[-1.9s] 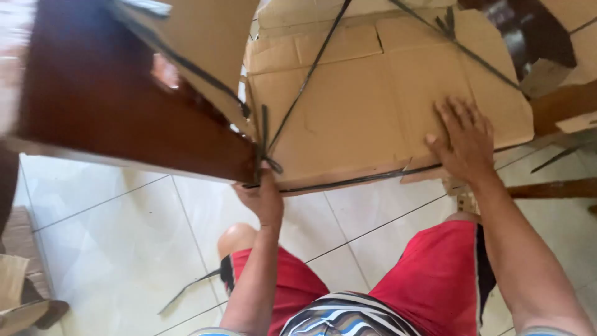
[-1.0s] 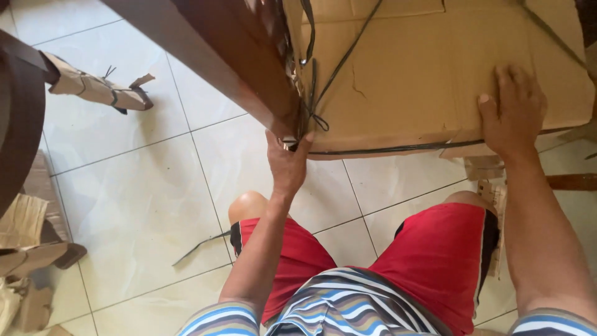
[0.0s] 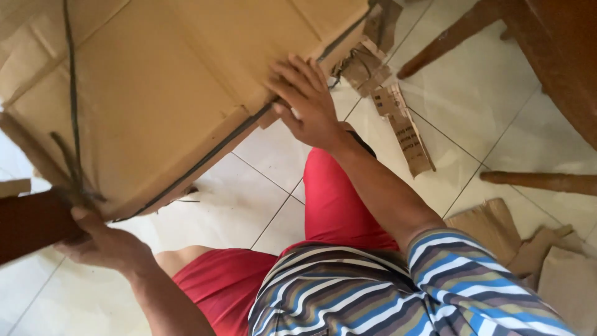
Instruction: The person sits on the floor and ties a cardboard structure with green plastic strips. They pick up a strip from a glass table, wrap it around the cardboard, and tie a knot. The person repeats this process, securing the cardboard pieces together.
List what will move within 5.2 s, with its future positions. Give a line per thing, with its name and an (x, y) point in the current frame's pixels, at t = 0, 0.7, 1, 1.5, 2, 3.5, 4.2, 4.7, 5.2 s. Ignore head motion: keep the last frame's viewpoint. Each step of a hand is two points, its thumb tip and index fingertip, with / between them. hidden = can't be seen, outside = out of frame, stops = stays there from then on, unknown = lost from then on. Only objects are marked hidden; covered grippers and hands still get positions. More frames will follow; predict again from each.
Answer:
curled cardboard piece: (404, 131) (405, 129) (401, 120) (408, 157) outside hidden hidden hidden hidden
left hand: (78, 208)/(52, 212) (84, 208)/(62, 214) (95, 199)/(73, 211) (181, 240)/(187, 239) outside unknown
right hand: (276, 104)/(267, 82) (409, 165)/(407, 165) (405, 159)/(400, 159) (436, 191)/(441, 186) outside unknown

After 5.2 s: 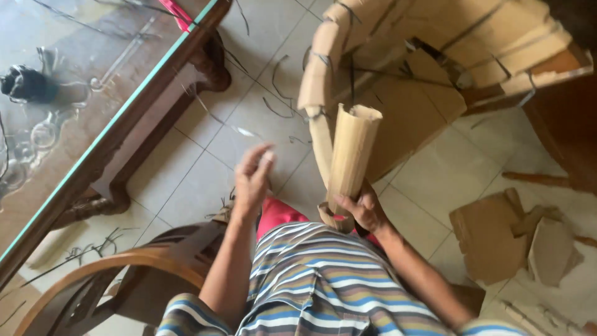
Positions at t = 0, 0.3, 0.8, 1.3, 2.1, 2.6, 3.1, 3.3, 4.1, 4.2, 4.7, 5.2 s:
curled cardboard piece: (351, 163) (367, 212) (385, 292) (394, 308) (476, 305) (478, 310) (455, 286) (451, 251) (404, 135) (376, 141) stops
dark green plastic strip: (238, 131) (361, 237) (366, 307) hidden hidden (503, 293) hidden hidden hidden (412, 132) stops
left hand: (271, 156)/(271, 145) (376, 230)/(357, 192) (398, 321)/(371, 281) outside/(403, 301) (508, 333)/(488, 308) (507, 329)/(487, 302) (469, 299)/(452, 285) (460, 289)/(424, 270) (359, 250)/(352, 242) (354, 247)/(349, 239) (368, 218)/(364, 205) (368, 212)/(365, 208)
right hand: (338, 194)/(344, 173) (353, 251)/(365, 209) (379, 310)/(383, 268) (404, 335)/(395, 287) (468, 278)/(458, 288) (477, 284)/(476, 290) (481, 305)/(469, 290) (460, 253)/(457, 250) (409, 138)/(417, 121) (402, 141)/(411, 123) (372, 209)/(368, 210) (373, 200)/(372, 204)

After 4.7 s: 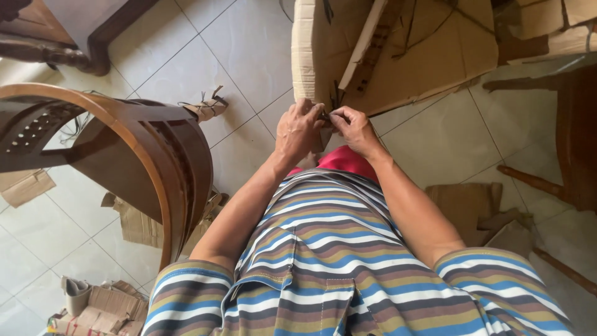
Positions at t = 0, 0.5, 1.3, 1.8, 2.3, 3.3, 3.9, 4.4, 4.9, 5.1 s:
dark green plastic strip: (325, 115) (329, 111) (328, 105) (324, 100) (330, 98) (314, 98) (294, 84) (331, 67) (325, 66) (324, 66)
left hand: (323, 124)/(323, 106) (325, 117)/(323, 111) (321, 111)/(321, 106) (316, 105)/(319, 104) (319, 108)/(320, 106) (282, 105)/(283, 99) (237, 47)/(240, 54) (307, 68)/(313, 63) (303, 64)/(304, 65) (304, 65)/(306, 64)
right hand: (331, 116)/(328, 117) (336, 106)/(333, 111) (352, 94)/(345, 102) (335, 102)/(328, 99) (356, 88)/(350, 93) (351, 86)/(348, 87) (378, 78)/(377, 80) (370, 54)/(363, 61) (368, 74)/(364, 80) (366, 74)/(362, 80)

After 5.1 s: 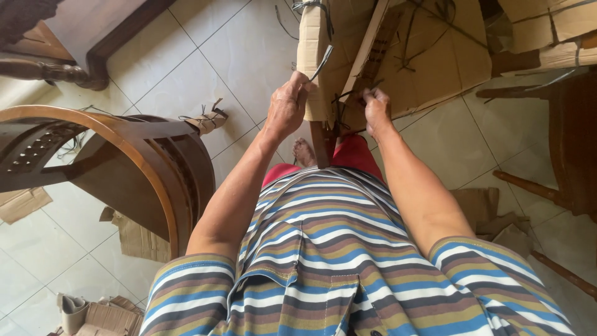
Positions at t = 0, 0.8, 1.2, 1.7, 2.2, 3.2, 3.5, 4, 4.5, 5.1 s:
dark green plastic strip: (326, 84) (312, 82) (312, 82) (310, 93) (319, 95) (310, 95) (307, 94) (307, 109) (310, 104) (307, 109)
left hand: (309, 85)/(311, 85) (316, 95)/(319, 93) (315, 91)/(319, 93) (308, 95)/(311, 98) (321, 99)/(320, 97) (306, 101)/(311, 99) (306, 96)/(311, 100) (295, 110)/(292, 93) (281, 117)/(275, 121) (283, 95)/(289, 105)
right hand: (366, 90)/(362, 95) (310, 91)/(314, 92) (309, 74)/(309, 80) (318, 99)/(313, 84) (332, 101)/(333, 98) (347, 96)/(347, 80) (315, 107)/(306, 86) (312, 108)/(314, 110) (336, 101)/(335, 109) (313, 103)/(316, 111)

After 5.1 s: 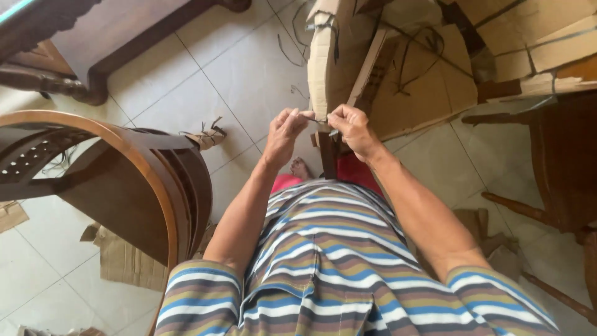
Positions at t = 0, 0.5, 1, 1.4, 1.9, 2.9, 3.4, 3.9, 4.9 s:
dark green plastic strip: (321, 121) (327, 121) (322, 126) (325, 125) (326, 129) (335, 123) (323, 115) (321, 117) (321, 123)
left hand: (298, 108)/(303, 118) (289, 108)/(295, 115) (271, 127)/(275, 135) (325, 133)/(315, 128) (311, 132)/(306, 147) (325, 109)/(326, 123) (333, 119)/(330, 119) (332, 117)/(329, 117) (315, 126)/(322, 120)
right hand: (327, 115)/(330, 123) (351, 114)/(352, 122) (352, 102)/(349, 114) (353, 98)/(349, 109) (351, 101)/(352, 112) (364, 99)/(363, 113) (330, 115)/(324, 108) (329, 119)/(324, 118) (333, 130)/(325, 129)

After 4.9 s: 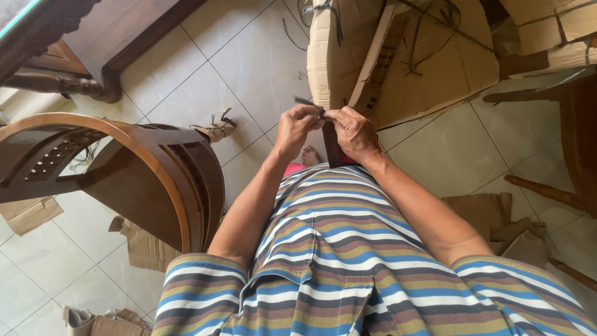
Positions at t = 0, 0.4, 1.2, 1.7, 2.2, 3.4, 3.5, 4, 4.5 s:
curled cardboard piece: (380, 58) (380, 58) (380, 58) (380, 58) (380, 58) (380, 58) (380, 58) (380, 58) (371, 80)
left hand: (316, 115)/(323, 108) (323, 115)/(322, 103) (321, 117)/(315, 102) (320, 119)/(322, 111) (316, 128)/(317, 123) (345, 133)/(310, 120) (343, 135)/(323, 126) (341, 147)/(314, 129) (324, 147)/(322, 142)
right hand: (333, 119)/(325, 118) (330, 117)/(322, 116) (329, 120)/(327, 113) (335, 84)/(329, 97) (344, 81)/(348, 93) (401, 171)/(397, 169) (405, 173)/(400, 172) (411, 146)/(406, 139) (371, 116)/(366, 106)

